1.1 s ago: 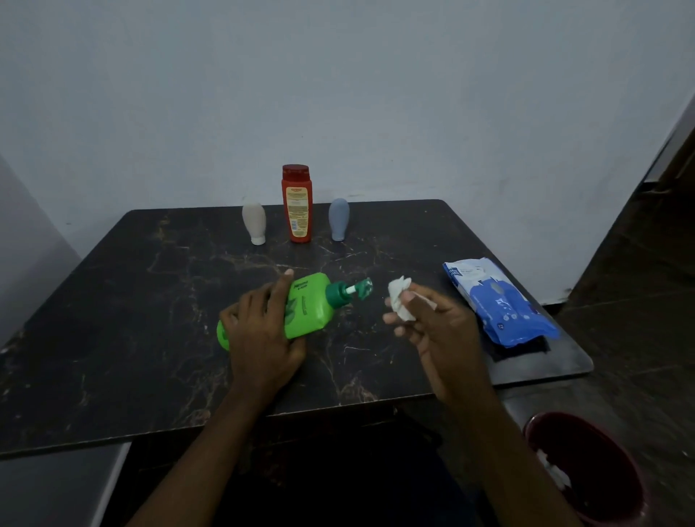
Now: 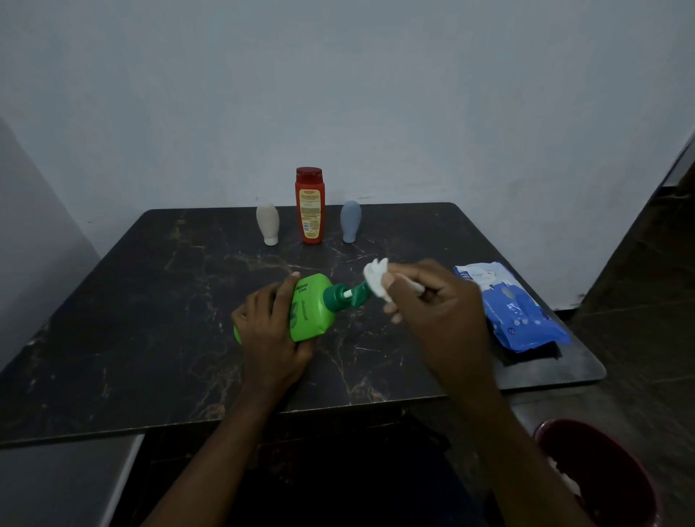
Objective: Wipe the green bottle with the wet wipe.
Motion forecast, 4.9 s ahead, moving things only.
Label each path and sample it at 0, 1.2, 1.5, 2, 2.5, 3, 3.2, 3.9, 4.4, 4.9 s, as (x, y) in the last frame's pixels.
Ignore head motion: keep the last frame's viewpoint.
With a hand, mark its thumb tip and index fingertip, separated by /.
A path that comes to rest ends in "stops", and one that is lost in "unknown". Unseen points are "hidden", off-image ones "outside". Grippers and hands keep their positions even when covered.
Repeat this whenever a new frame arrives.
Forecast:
green pump bottle: (301, 310) (301, 310) (298, 307) (294, 304) (300, 322) (303, 331) (301, 332) (301, 333) (296, 329) (298, 324)
white wet wipe: (381, 278) (367, 280) (374, 268) (380, 299) (369, 317) (360, 323) (355, 344) (374, 323) (372, 338) (366, 349)
left hand: (314, 326)/(296, 277) (315, 327)/(298, 277) (314, 320)/(295, 276) (281, 278)/(302, 280) (297, 301)/(304, 296) (303, 309)/(309, 305) (298, 313)/(303, 309) (301, 312)/(304, 310) (300, 308)/(303, 306) (304, 304)/(304, 302)
right hand: (389, 278)/(385, 268) (378, 274)/(376, 272) (382, 265)/(380, 260) (391, 301)/(391, 288) (373, 317)/(371, 304) (364, 324)/(363, 318) (358, 341)/(356, 338) (376, 324)/(371, 313) (373, 338)/(374, 335) (367, 349)/(367, 348)

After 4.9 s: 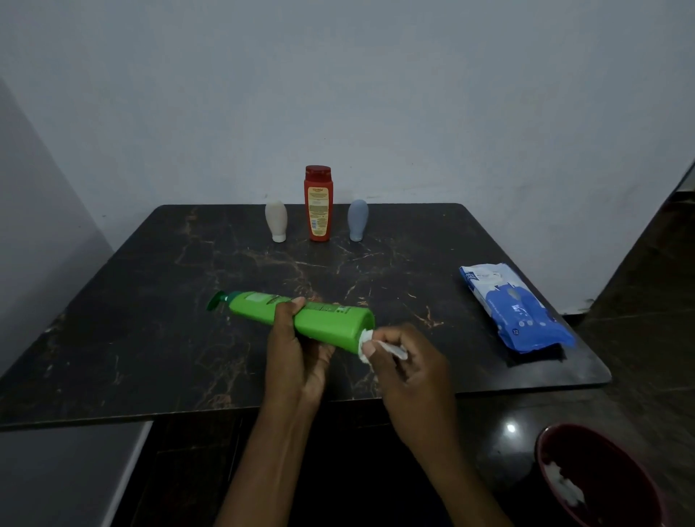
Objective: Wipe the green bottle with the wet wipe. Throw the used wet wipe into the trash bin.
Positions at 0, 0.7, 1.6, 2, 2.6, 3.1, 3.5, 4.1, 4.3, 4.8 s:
green pump bottle: (303, 318) (371, 253) (394, 186) (397, 181) (400, 178) (400, 178) (400, 178) hidden hidden hidden
white wet wipe: (369, 344) (409, 289) (422, 224) (428, 199) (440, 168) (483, 102) (620, 104) outside (673, 399) (625, 459)
left hand: (310, 299)/(310, 297) (381, 246)/(357, 224) (400, 179)/(391, 164) (401, 179)/(394, 165) (403, 177)/(384, 147) (462, 66)/(456, 56) (602, 107)/(609, 96) (682, 322)/(681, 321) (653, 389)/(653, 387) (621, 451)/(611, 447)
right hand: (370, 344)/(370, 343) (408, 285)/(404, 280) (427, 222)/(425, 219) (431, 200)/(429, 196) (443, 169)/(443, 167) (498, 107)/(494, 92) (630, 107)/(634, 100) outside (689, 411)/(689, 404) (640, 472)/(639, 474)

